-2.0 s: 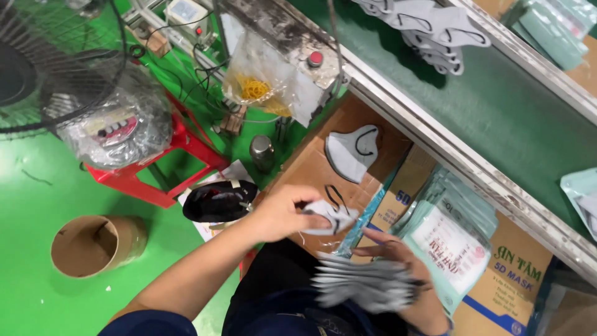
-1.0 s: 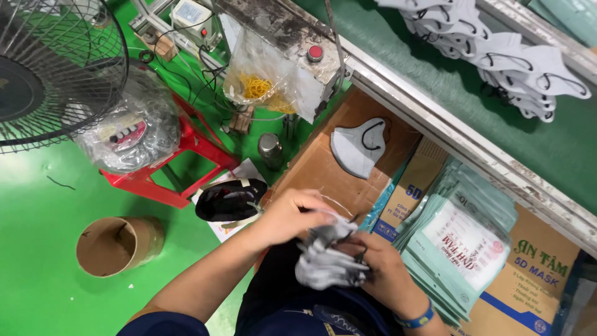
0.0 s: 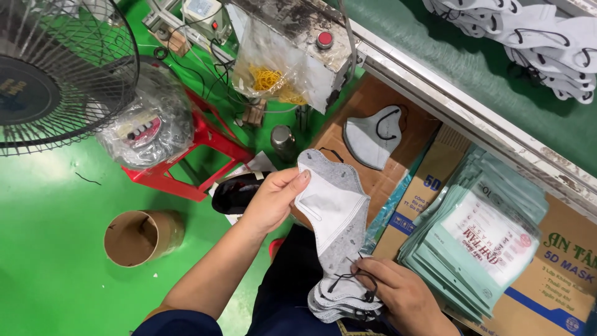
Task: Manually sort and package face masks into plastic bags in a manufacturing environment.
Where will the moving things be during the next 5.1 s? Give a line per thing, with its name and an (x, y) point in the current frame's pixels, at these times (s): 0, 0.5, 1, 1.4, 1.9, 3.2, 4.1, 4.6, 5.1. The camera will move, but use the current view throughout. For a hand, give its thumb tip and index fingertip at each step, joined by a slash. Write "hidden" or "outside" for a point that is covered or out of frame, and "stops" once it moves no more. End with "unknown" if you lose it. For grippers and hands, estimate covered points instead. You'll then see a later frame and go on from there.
stack of grey face masks: (343, 297) (346, 295) (373, 205) (352, 202) (329, 216) hidden (449, 232) (466, 219) (441, 291)
mint green plastic mask bag: (485, 238) (485, 238) (485, 238) (485, 238) (485, 238) (473, 201) (514, 243) (485, 219) (436, 294)
left hand: (304, 177)/(321, 175) (305, 175)/(322, 176) (351, 237)/(359, 188) (337, 206)/(345, 174) (317, 207)/(323, 193) (437, 241)/(443, 231) (450, 232)/(453, 216) (437, 235)/(452, 222) (433, 312)/(454, 281)
right hand: (364, 286)/(357, 273) (365, 288)/(358, 270) (365, 228)/(392, 179) (352, 215)/(363, 190) (445, 260)/(443, 246) (474, 223)/(470, 217) (454, 250)/(480, 224) (447, 273)/(468, 250) (439, 306)/(469, 257)

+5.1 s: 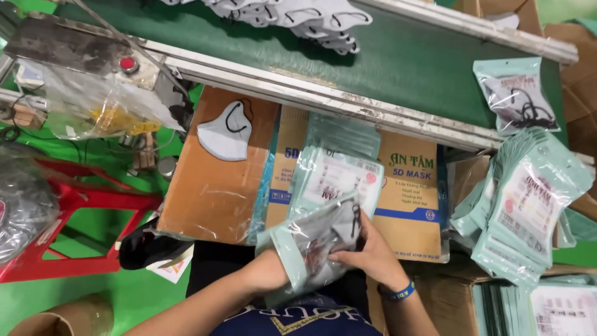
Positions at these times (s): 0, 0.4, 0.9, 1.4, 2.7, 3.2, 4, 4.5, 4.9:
stack of grey face masks: (325, 243) (321, 246) (321, 256) (322, 261) (336, 230) (353, 248) (363, 247) outside hidden
mint green plastic mask bag: (315, 247) (310, 252) (310, 252) (303, 257) (313, 242) (354, 275) (425, 269) outside outside
stack of grey face masks: (331, 25) (331, 25) (331, 25) (331, 25) (331, 25) (331, 25) (331, 25) (413, 46) (419, 62)
left hand: (318, 263)/(327, 230) (296, 273)/(315, 243) (290, 271)/(312, 252) (282, 271)/(288, 262) (326, 228)/(345, 218) (334, 230)/(340, 214) (360, 215)/(350, 208) (383, 58)/(420, 28) (415, 70)/(413, 51)
right hand: (330, 257)/(341, 205) (342, 239)/(340, 222) (382, 220)/(376, 204) (331, 273)/(327, 229) (331, 221)/(327, 203) (371, 208)/(373, 202) (397, 216)/(391, 205) outside (413, 112)/(441, 86)

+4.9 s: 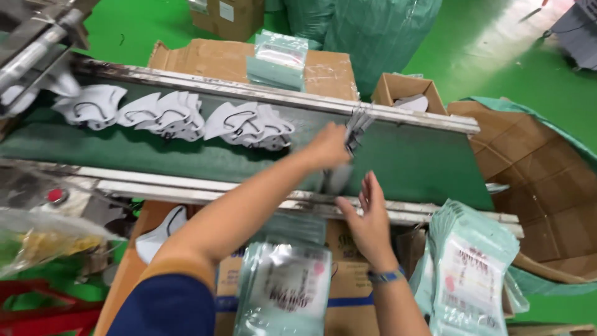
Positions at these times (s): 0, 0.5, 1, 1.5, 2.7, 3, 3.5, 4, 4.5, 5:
stack of grey face masks: (347, 149) (224, 282) (157, 325) outside (169, 276) (195, 266) (171, 321) outside (259, 290) (291, 269)
single grey face mask: (160, 237) (160, 237) (160, 237) (144, 248) hidden hidden hidden hidden hidden hidden
mint green plastic mask bag: (289, 285) (289, 285) (289, 285) (289, 285) (289, 285) (289, 285) (289, 285) (289, 274) (322, 265) (321, 257)
left hand: (346, 155)/(342, 139) (203, 334)/(206, 249) (156, 335)/(147, 298) (118, 332)/(127, 314) (162, 299)/(148, 257) outside/(102, 262) outside/(168, 285) outside (252, 299)/(254, 288) (270, 279)/(268, 268)
right hand: (342, 201)/(363, 174) (256, 304)/(256, 278) outside/(166, 298) (167, 248)/(168, 240) (174, 293)/(180, 256) (187, 296)/(184, 281) (296, 324)/(295, 311) (287, 299)/(278, 287) (267, 307)/(269, 277) (262, 311)/(266, 291)

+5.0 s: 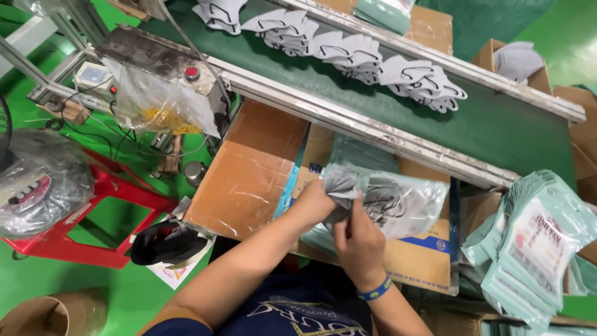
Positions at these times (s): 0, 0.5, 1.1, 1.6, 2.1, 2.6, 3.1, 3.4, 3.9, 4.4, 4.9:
stack of grey face masks: (366, 198) (373, 204) (371, 276) (433, 223) (564, 114) (564, 114) hidden hidden hidden hidden hidden
mint green plastic mask bag: (387, 201) (379, 201) (367, 264) (427, 219) (530, 120) stops
stack of grey face masks: (423, 82) (423, 82) (423, 82) (423, 82) (424, 82) (443, 137) (283, 156) (264, 181) (256, 189) (265, 210) (301, 201)
left hand: (349, 199)/(346, 191) (348, 224)/(354, 216) (369, 236)/(367, 209) (444, 179)/(435, 176) (395, 109)/(427, 88) (431, 163)/(434, 139) (276, 187)/(279, 158) (261, 208)/(262, 156) (255, 205)/(254, 160) (261, 201)/(261, 180) (279, 230)/(289, 201)
right hand: (344, 217)/(353, 201) (351, 237)/(359, 208) (384, 241)/(380, 230) (475, 263)/(481, 248) (523, 273)/(559, 254) (401, 179)/(417, 167) (294, 195)/(303, 152) (273, 201)/(276, 175) (267, 204)/(267, 171) (280, 204)/(272, 181) (294, 232)/(295, 215)

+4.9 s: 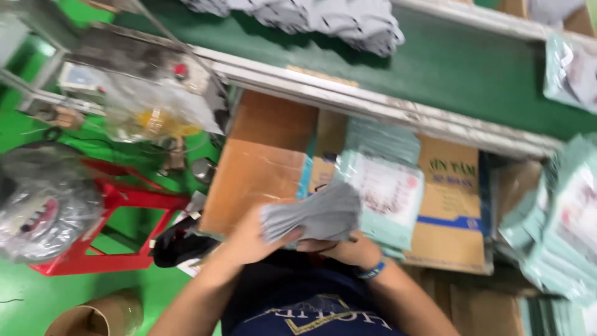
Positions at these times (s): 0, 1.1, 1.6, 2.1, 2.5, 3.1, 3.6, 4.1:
stack of grey face masks: (312, 215) (372, 248) (374, 193) (404, 270) (425, 275) outside outside hidden
mint green plastic mask bag: (381, 198) (378, 190) (390, 187) (387, 248) (391, 259) (581, 109) stops
stack of grey face masks: (356, 22) (356, 22) (356, 22) (356, 22) (356, 22) (356, 22) (499, 66) (327, 165)
left hand: (293, 246)/(299, 210) (347, 240)/(366, 223) (358, 201)/(363, 190) (380, 245)/(378, 229) (408, 243)/(402, 236) (533, 60)/(513, 50) (461, 90)/(459, 79) (316, 198)/(320, 150)
right hand: (309, 240)/(307, 222) (401, 206)/(389, 201) (355, 221)/(361, 191) (398, 240)/(391, 228) (425, 243)/(421, 238) outside (447, 147)/(505, 118) (329, 194)/(341, 146)

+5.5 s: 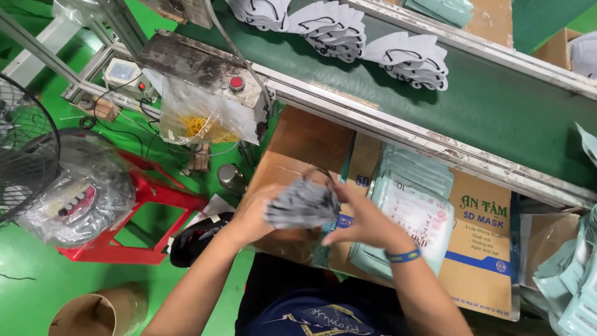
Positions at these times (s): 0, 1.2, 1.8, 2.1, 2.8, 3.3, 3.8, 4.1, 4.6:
stack of grey face masks: (302, 205) (378, 308) (403, 273) (394, 225) (428, 299) (429, 307) outside outside outside
mint green plastic mask bag: (412, 219) (412, 222) (416, 220) (462, 235) (420, 290) (429, 297) outside outside outside
stack of grey face masks: (409, 60) (409, 60) (409, 60) (409, 60) (409, 60) (409, 60) (409, 60) (480, 94) (531, 167)
left hand: (293, 218)/(297, 195) (368, 298)/(372, 285) (377, 268)/(384, 256) (382, 231)/(388, 221) (424, 307)/(424, 290) (434, 282)/(432, 272) outside (453, 120)/(477, 96) (493, 180)/(492, 157)
right hand: (327, 228)/(326, 184) (415, 262)/(417, 254) (435, 247)/(424, 239) (422, 242)/(423, 222) (435, 285)/(437, 255) (464, 288)/(460, 278) outside (563, 284)/(569, 274) (453, 199)/(502, 175)

